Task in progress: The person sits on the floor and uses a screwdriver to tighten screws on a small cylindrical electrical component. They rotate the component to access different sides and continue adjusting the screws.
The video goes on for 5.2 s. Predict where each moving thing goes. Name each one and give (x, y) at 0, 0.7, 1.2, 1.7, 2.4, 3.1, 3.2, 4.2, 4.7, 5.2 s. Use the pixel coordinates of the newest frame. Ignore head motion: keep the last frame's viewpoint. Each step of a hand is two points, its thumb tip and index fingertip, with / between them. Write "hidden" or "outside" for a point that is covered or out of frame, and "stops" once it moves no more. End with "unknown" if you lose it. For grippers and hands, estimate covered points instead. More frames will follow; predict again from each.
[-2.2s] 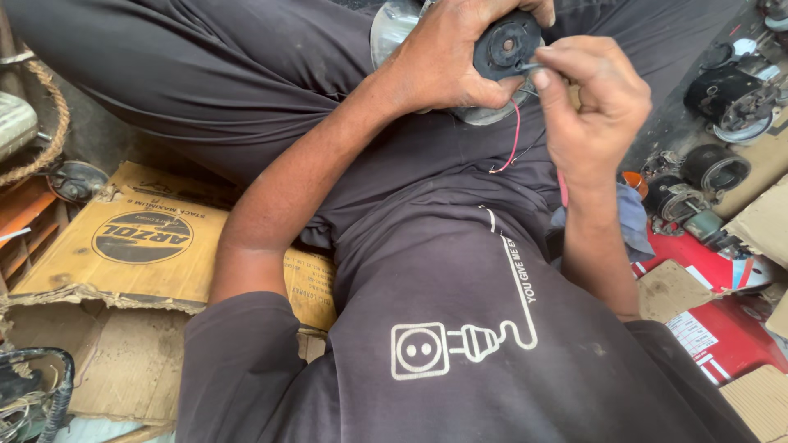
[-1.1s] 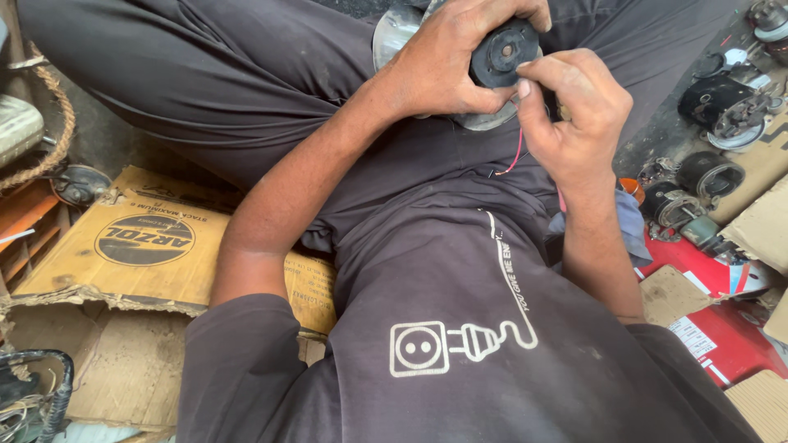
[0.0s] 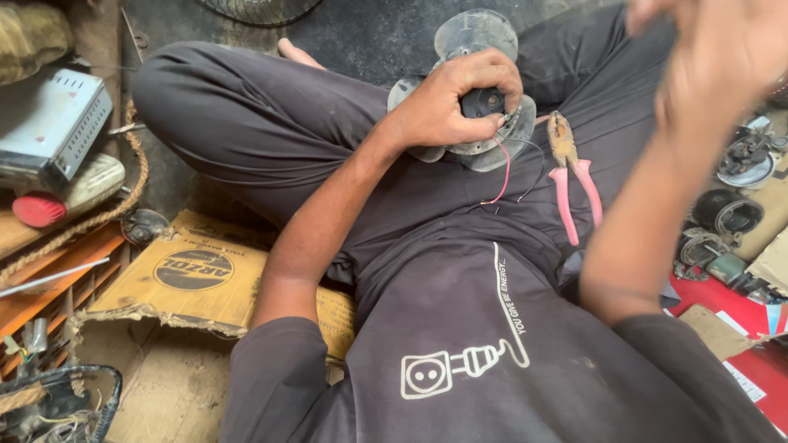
small black fan motor with grey blades: (478, 106) (490, 110) (485, 112) (483, 109) (477, 99) (472, 118) (473, 126) (529, 161) (533, 154) (519, 162)
screwdriver with green handle and yellow shaft: hidden (651, 119) (637, 129) (609, 127) (584, 118) (540, 155) (577, 190) (781, 282) (773, 323) (747, 313)
long thin metal screw: (509, 124) (517, 120) (511, 122) (508, 118) (504, 109) hidden hidden hidden hidden hidden
left hand: (493, 124)/(506, 107) (504, 124)/(515, 112) (500, 126)/(512, 113) (508, 132)/(510, 109) (504, 122)/(507, 96) (495, 135)/(493, 114) (497, 141)/(497, 121) (552, 171)/(562, 139) (555, 165)/(558, 143) (546, 175)/(549, 152)

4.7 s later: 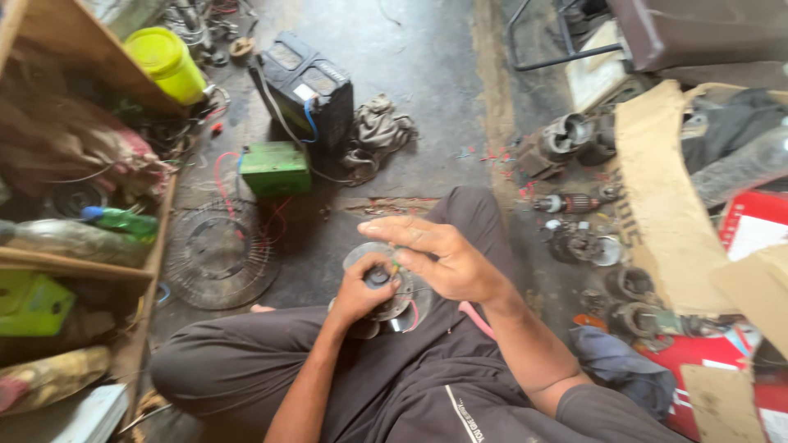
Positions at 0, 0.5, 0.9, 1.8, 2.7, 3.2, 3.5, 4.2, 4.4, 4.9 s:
small black fan motor with grey blades: (380, 284) (372, 291) (363, 294) (364, 293) (359, 295) (360, 296) (365, 293) (347, 307) (339, 307) (351, 291)
screwdriver with green handle and yellow shaft: (396, 262) (382, 263) (366, 269) (367, 267) (363, 272) (358, 301) (385, 262) (428, 280) (435, 305) (427, 313)
left hand: (397, 284)/(390, 272) (391, 290)/(385, 278) (382, 294)/(376, 282) (382, 292)/(375, 281) (378, 295)/(372, 284) (380, 301)/(373, 283) (384, 296)/(376, 280) (379, 316)/(370, 297) (370, 322)/(368, 305) (379, 305)/(377, 289)
right hand: (398, 255)/(377, 231) (388, 258)/(373, 227) (380, 263)/(362, 241) (379, 260)/(367, 233) (370, 260)/(356, 238) (406, 301)/(412, 306) (406, 197)/(402, 221) (445, 279)/(444, 261) (469, 318)/(446, 297) (444, 321)/(426, 304)

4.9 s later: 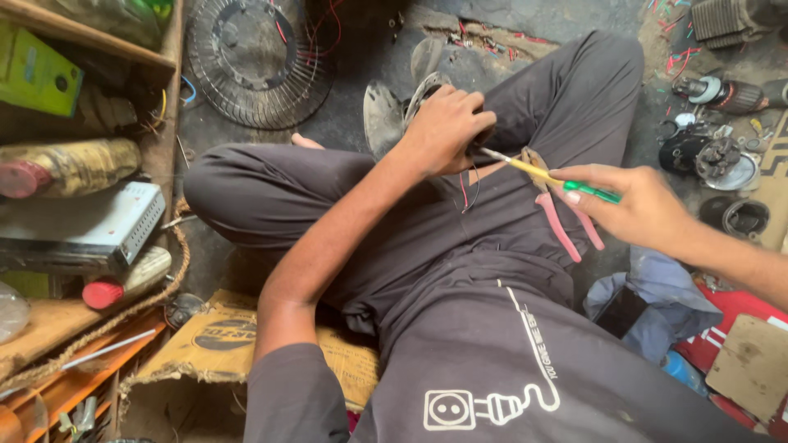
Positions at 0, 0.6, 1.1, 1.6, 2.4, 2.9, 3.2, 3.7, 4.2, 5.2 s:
small black fan motor with grey blades: (441, 124) (424, 110) (470, 142) (461, 109) (466, 121) (463, 147) (459, 141) (469, 126) (458, 134) (452, 138)
screwdriver with green handle and yellow shaft: (552, 180) (542, 173) outside outside outside (483, 13) (518, 1) (511, 72) (463, 85) (429, 90)
long thin metal screw: hidden hidden hidden hidden hidden hidden hidden (499, 106) (454, 105) hidden
left hand: (472, 152)/(479, 131) (464, 143)/(471, 115) (494, 143)/(488, 123) (470, 113)/(480, 82) (487, 140)/(485, 78) (484, 177)/(479, 114) (482, 168)/(483, 122) (487, 145)/(467, 96) (483, 143)/(462, 99) (434, 113)/(441, 62)
right hand: (572, 196)/(557, 168) (561, 172)/(538, 187) (499, 6)/outside (492, 3)/outside (492, 8)/outside (481, 30)/(497, 20) (498, 14)/(505, 12) (507, 105)/(501, 94) (465, 112)/(463, 98) (443, 106)/(446, 90)

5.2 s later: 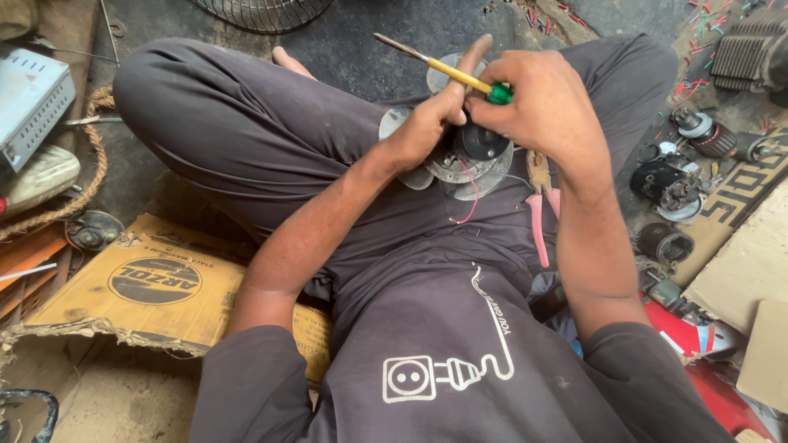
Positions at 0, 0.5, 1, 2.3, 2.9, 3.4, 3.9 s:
small black fan motor with grey blades: (472, 140) (462, 141) (459, 151) (452, 155) (468, 143) (468, 149) (463, 162)
screwdriver with green handle and yellow shaft: (465, 79) (451, 69) (452, 74) (450, 75) (544, 74) (512, 90) (583, 165)
long thin metal screw: hidden hidden hidden hidden (498, 107) (481, 115) hidden
left hand: (459, 104)/(482, 41) (439, 94)/(473, 45) (422, 75)/(467, 35) (409, 65)/(440, 60) (448, 99)/(471, 75) (466, 113)/(482, 99) (478, 130)/(486, 127)
right hand: (477, 105)/(485, 86) (456, 110)/(465, 83) (450, 107)/(460, 82) (453, 115)/(477, 109) (509, 99)/(512, 100) (489, 117)/(497, 110) (588, 202)/(590, 156)

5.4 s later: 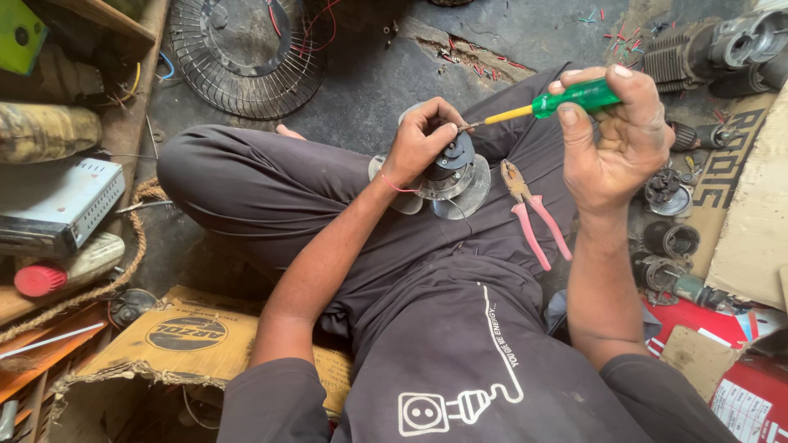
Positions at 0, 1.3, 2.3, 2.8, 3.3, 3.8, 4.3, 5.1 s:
small black fan motor with grey blades: (445, 158) (446, 160) (453, 158) (450, 157) (451, 158) (450, 160) (401, 137) (379, 124)
screwdriver with green handle and yellow shaft: (538, 107) (504, 88) (528, 92) (538, 69) (534, 78) (541, 104) (562, 171) (484, 187)
left hand: (453, 128)/(459, 127) (454, 129)/(466, 135) (457, 127)/(465, 129) (458, 127)/(466, 130) (463, 133)/(472, 127) (459, 185)/(468, 131) (438, 154)/(453, 123) (416, 137)/(421, 135)
right hand: (564, 107)/(617, 66) (508, 59)/(508, 16) (523, 45)/outside (523, 43)/outside (528, 47)/outside (581, 103)/(578, 63) (586, 202)/(602, 181) (506, 213)/(492, 188)

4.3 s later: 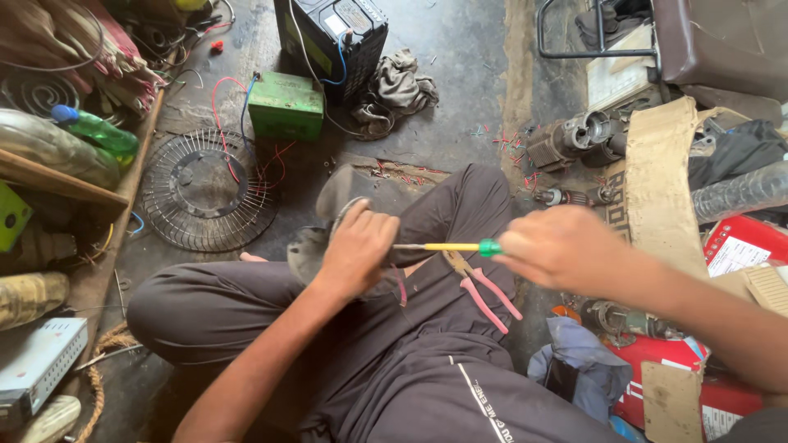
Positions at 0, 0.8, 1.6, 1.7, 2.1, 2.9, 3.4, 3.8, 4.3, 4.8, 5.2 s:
small black fan motor with grey blades: (352, 246) (333, 239) (361, 244) (361, 242) (360, 242) (362, 247) (363, 237) (346, 236) (341, 231) stops
screwdriver with green handle and yellow shaft: (477, 247) (429, 273) (443, 296) (442, 299) (444, 295) (439, 301) (445, 301) (439, 300) (434, 297) stops
left hand: (386, 253)/(392, 228) (366, 243)/(370, 241) (386, 252)/(393, 243) (383, 254)/(392, 243) (380, 257)/(392, 243) (382, 259)/(394, 247) (395, 252)/(401, 243) (382, 242)/(389, 229) stops
right hand: (501, 267)/(506, 249) (452, 290)/(435, 271) (458, 314)/(450, 293) (457, 318)/(449, 298) (458, 313)/(450, 294) (456, 327)/(446, 305) (462, 321)/(456, 298) (448, 315)/(446, 303) (453, 309)/(447, 296) (445, 313)/(440, 297) (442, 314)/(436, 298)

